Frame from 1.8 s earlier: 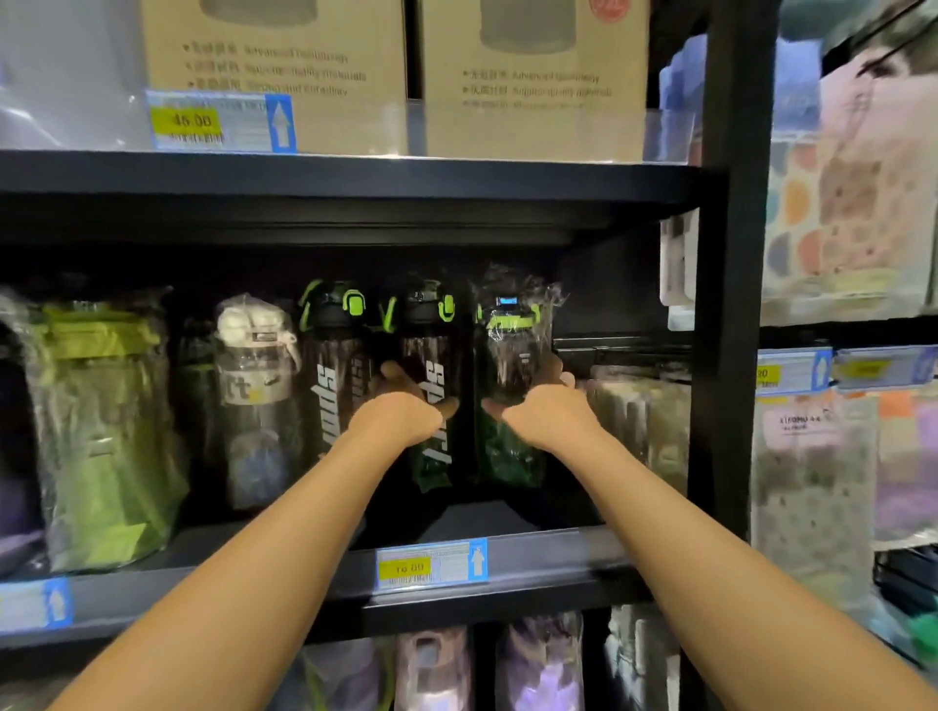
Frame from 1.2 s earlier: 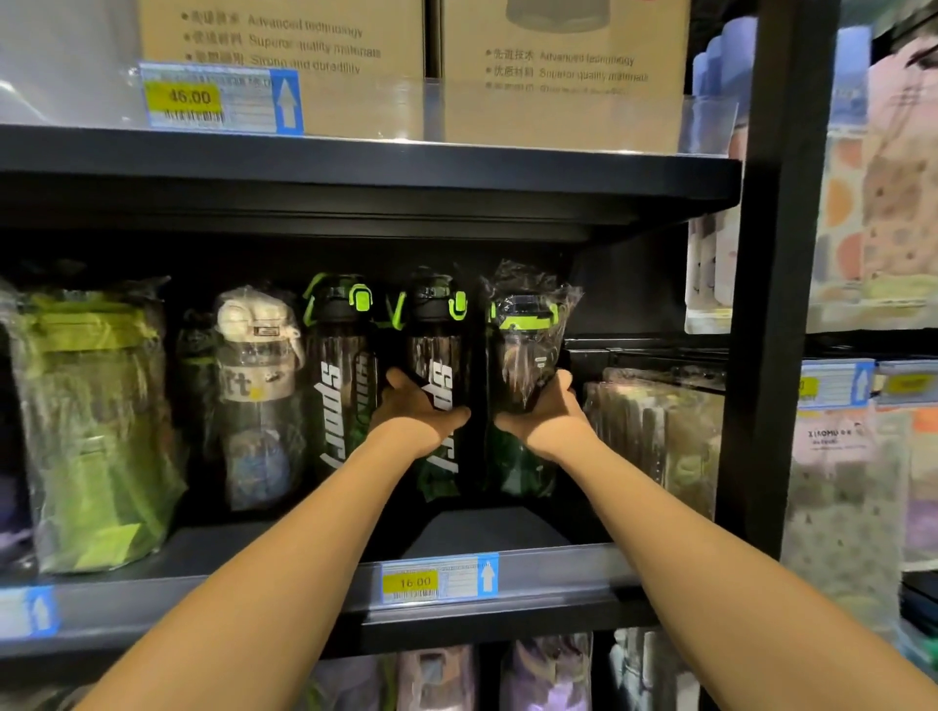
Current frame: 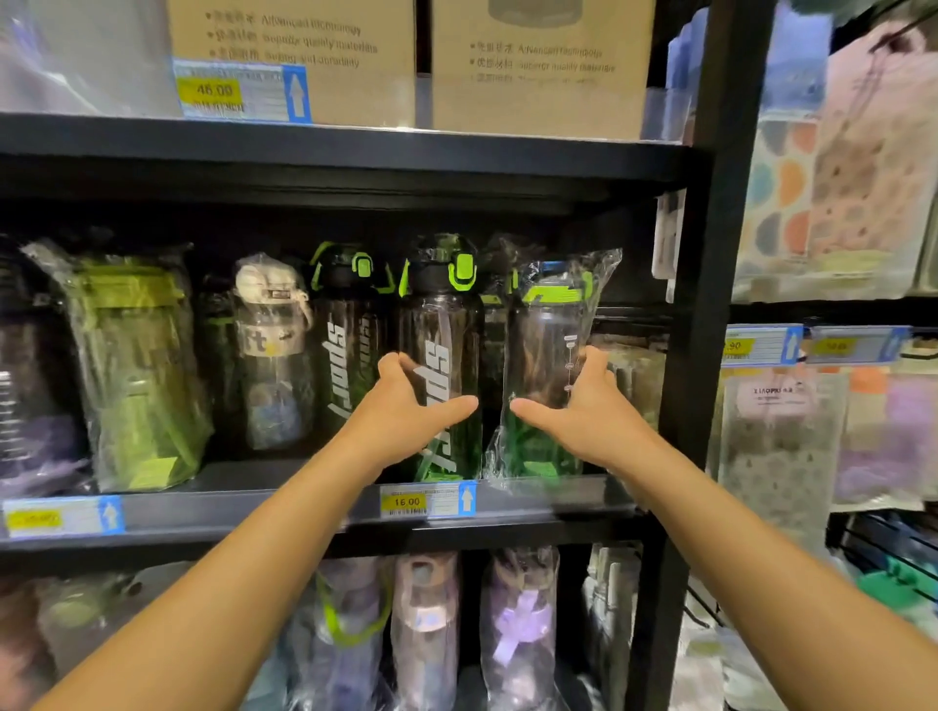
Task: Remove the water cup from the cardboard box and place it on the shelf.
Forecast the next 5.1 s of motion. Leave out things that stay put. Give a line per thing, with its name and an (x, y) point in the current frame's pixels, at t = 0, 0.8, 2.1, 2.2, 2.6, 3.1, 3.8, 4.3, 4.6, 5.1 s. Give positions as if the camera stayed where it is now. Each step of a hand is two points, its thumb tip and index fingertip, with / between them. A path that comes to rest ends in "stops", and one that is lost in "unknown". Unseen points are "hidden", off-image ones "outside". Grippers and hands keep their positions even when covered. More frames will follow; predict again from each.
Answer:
black sport bottle with green latch: (349, 349) (349, 349) (348, 357) (347, 362) (335, 363) (328, 368) stops
clear cartoon bottle with cream lid: (274, 355) (274, 355) (281, 362) (276, 366) (240, 368) (228, 379) (236, 377) stops
wrapped dark purple bottle with measuring scale: (29, 381) (29, 381) (29, 381) (29, 381) (29, 381) (29, 381) (29, 381) (34, 364) (35, 359) outside
left hand: (474, 393)/(414, 361) (288, 431)/(260, 404) (290, 394)/(267, 403) (289, 398)/(251, 394) (261, 409)/(201, 381) (257, 417)/(171, 380) outside (48, 442)/outside (65, 434)/outside (21, 455)/outside
right hand: (512, 400)/(579, 342) (320, 448)/(362, 401) (311, 404)/(367, 400) (307, 409)/(377, 392) (291, 423)/(370, 383) (295, 436)/(372, 392) (17, 456)/(110, 412) (75, 427)/(199, 384) (98, 422)/(202, 386) (81, 438)/(184, 386)

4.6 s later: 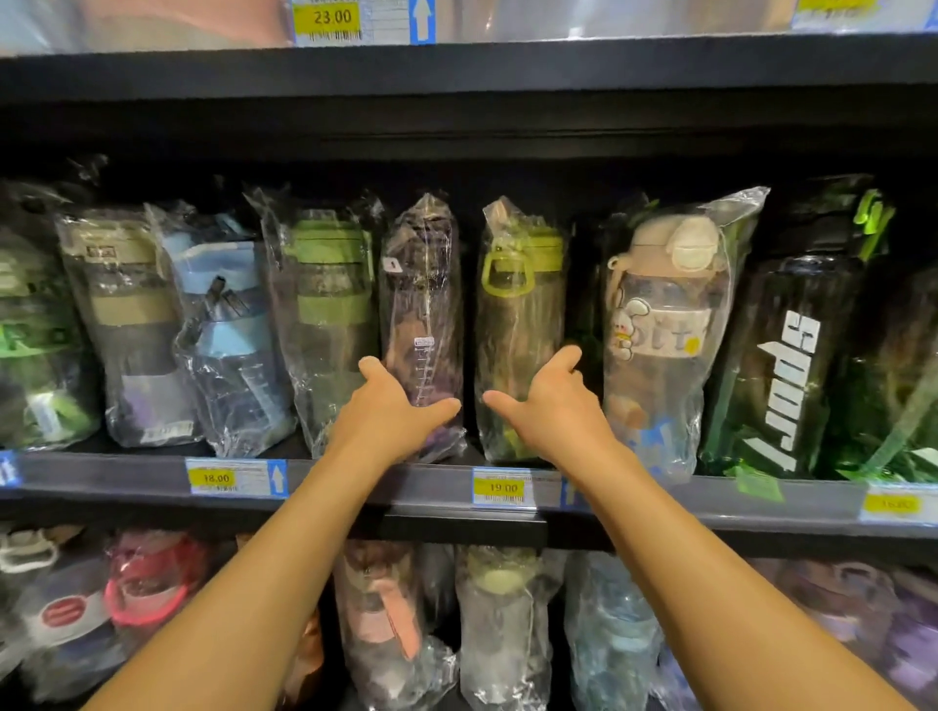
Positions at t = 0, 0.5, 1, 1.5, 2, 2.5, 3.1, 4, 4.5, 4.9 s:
wrapped dark purple bottle with measuring scale: (424, 325) (419, 330) (419, 345) stops
wrapped bottle with sage-green lid and band: (331, 330) (331, 330) (331, 330) (331, 330) (348, 330) (319, 336) (301, 331) (306, 340) stops
wrapped blue bottle with dark strap: (232, 340) (232, 340) (232, 340) (232, 340) (248, 341) (216, 345) (207, 349) (215, 345) stops
wrapped gray bottle with khaki lid and band: (135, 330) (135, 330) (135, 330) (135, 330) (135, 330) (135, 330) (135, 330) (114, 336) (169, 333) (162, 331)
wrapped green bottle with lettered band: (29, 352) (29, 352) (29, 352) (29, 352) (29, 352) (29, 352) (29, 352) (8, 344) (56, 345) (44, 345)
left hand: (458, 401)/(384, 383) (451, 421)/(385, 391) (391, 421)/(352, 365) (239, 392)/(176, 349) (263, 382)/(212, 360) (224, 394)/(179, 369) (195, 403)/(138, 370) (17, 391)/outside (84, 381)/(16, 361) (80, 382)/(19, 359)
right hand: (488, 390)/(563, 357) (499, 407)/(576, 358) (471, 412)/(558, 357) (239, 406)/(327, 335) (301, 374)/(395, 343) (274, 394)/(361, 334) (232, 395)/(352, 333) (11, 400)/(136, 361) (102, 379)/(189, 361) (101, 384)/(187, 361)

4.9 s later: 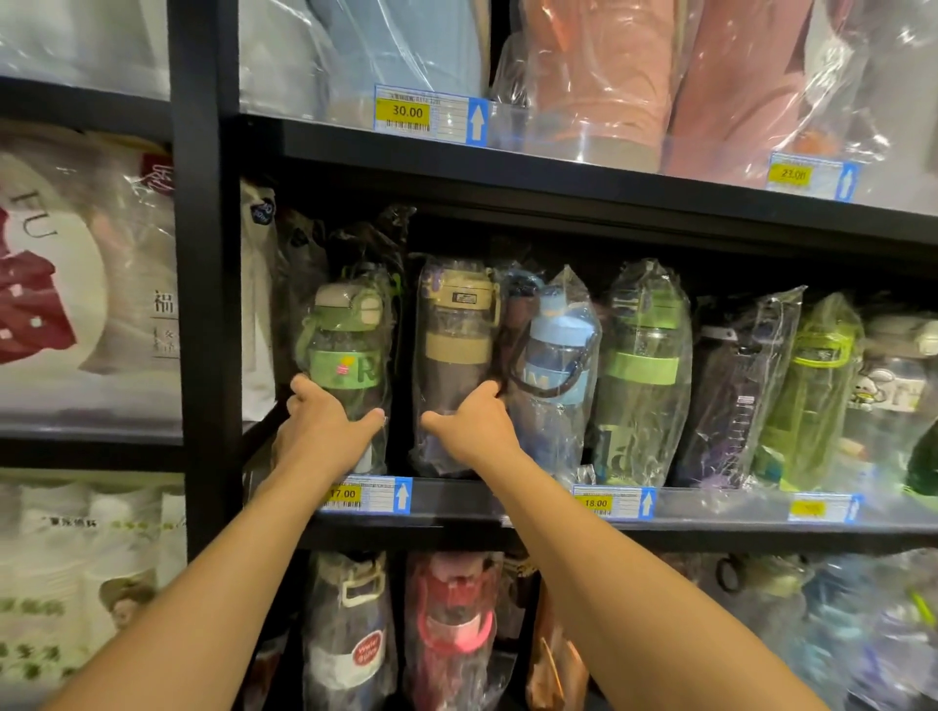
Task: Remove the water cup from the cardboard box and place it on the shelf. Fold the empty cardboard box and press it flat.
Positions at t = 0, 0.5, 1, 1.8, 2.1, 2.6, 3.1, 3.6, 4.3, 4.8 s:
wrapped gray bottle with khaki lid and band: (456, 367) (458, 376) (454, 372) (527, 441) hidden hidden hidden hidden hidden hidden
wrapped green bottle with lettered band: (346, 374) (344, 378) (344, 381) (446, 447) hidden hidden hidden hidden hidden hidden
left hand: (380, 410)/(306, 385) (377, 423)/(295, 389) (384, 437)/(298, 382) outside outside outside outside outside unknown
right hand: (422, 413)/(477, 395) (419, 434)/(471, 410) (430, 447)/(493, 393) outside outside outside outside outside outside outside

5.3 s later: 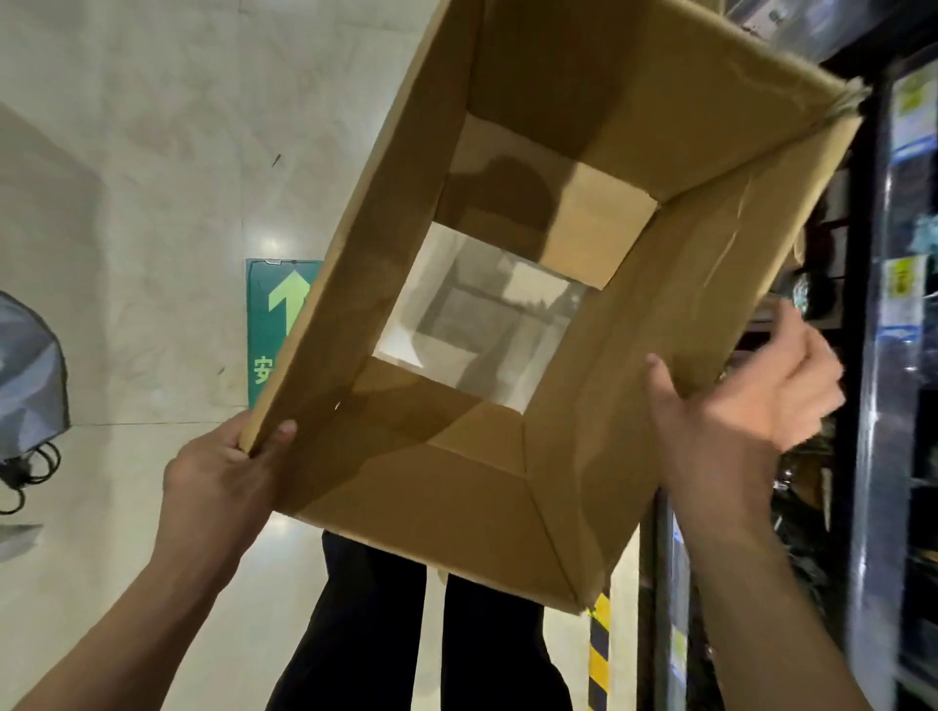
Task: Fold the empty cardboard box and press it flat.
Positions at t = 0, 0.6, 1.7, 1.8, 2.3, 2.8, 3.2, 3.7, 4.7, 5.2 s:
brown cardboard box with orange print: (520, 301) (491, 338) (562, 316) (558, 310) (560, 235) (513, 288) (542, 409) (545, 515) (504, 442) (510, 461)
left hand: (287, 408)/(272, 404) (377, 350)/(360, 272) (496, 412)/(515, 343) (487, 414)/(521, 344) (408, 332)/(447, 244) (331, 354)/(362, 291) (418, 495)/(431, 441) (484, 562)/(486, 540) (457, 470)/(421, 453) (445, 494)/(409, 469)
right hand: (663, 356)/(789, 315) (630, 364)/(621, 366) (562, 334)/(558, 306) (565, 345)/(567, 295) (733, 345)/(700, 336) (761, 390)/(730, 381) (754, 554)/(750, 564) (691, 620)/(688, 622) (575, 527)/(605, 516) (591, 536)/(620, 516)

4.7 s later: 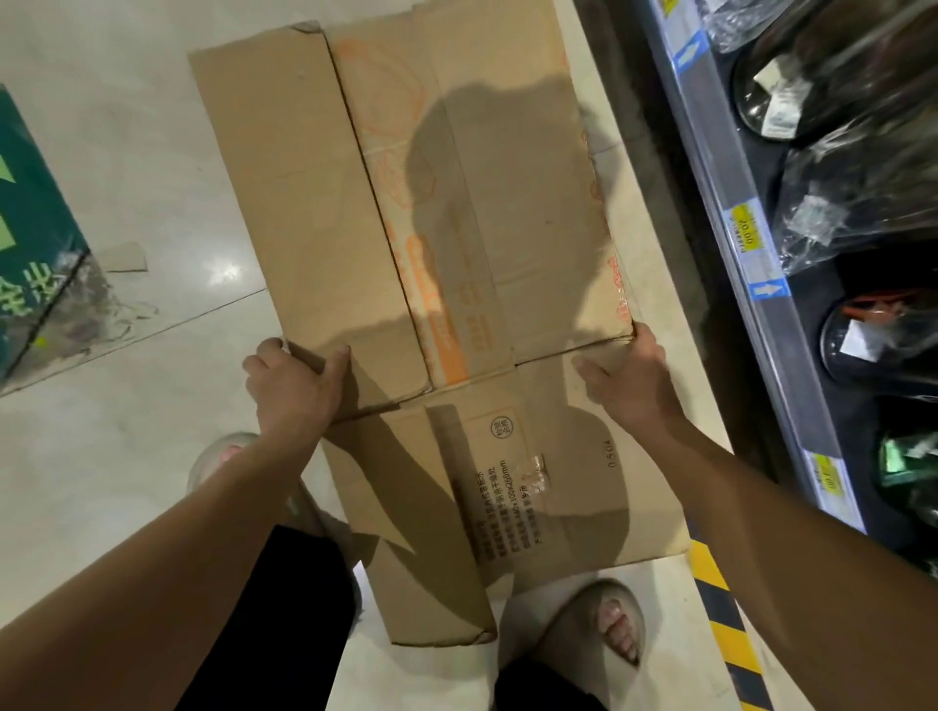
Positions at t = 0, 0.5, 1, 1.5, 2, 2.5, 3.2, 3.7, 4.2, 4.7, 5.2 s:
brown cardboard box with orange print: (454, 308) (474, 326) stops
left hand: (345, 345)/(284, 345) (62, 296)/(45, 303) unknown
right hand: (579, 363)/(625, 329) (508, 259)/(587, 210) unknown

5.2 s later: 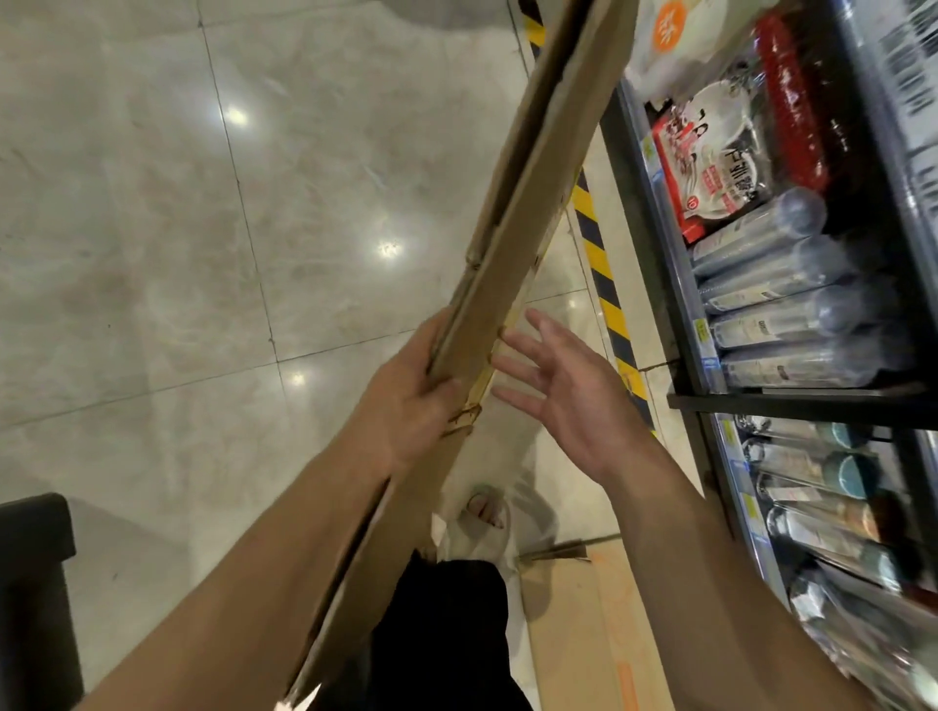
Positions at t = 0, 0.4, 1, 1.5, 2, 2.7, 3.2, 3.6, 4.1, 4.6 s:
cardboard cake box with yellow and white sides: (469, 344) (463, 343) (455, 609) outside outside outside outside outside outside outside
left hand: (464, 380)/(473, 306) (345, 380)/(366, 301) (291, 531)/(259, 457) outside outside outside outside outside outside outside
right hand: (536, 323)/(523, 311) (638, 324)/(617, 323) (681, 510)/(680, 546) outside outside outside outside outside outside outside

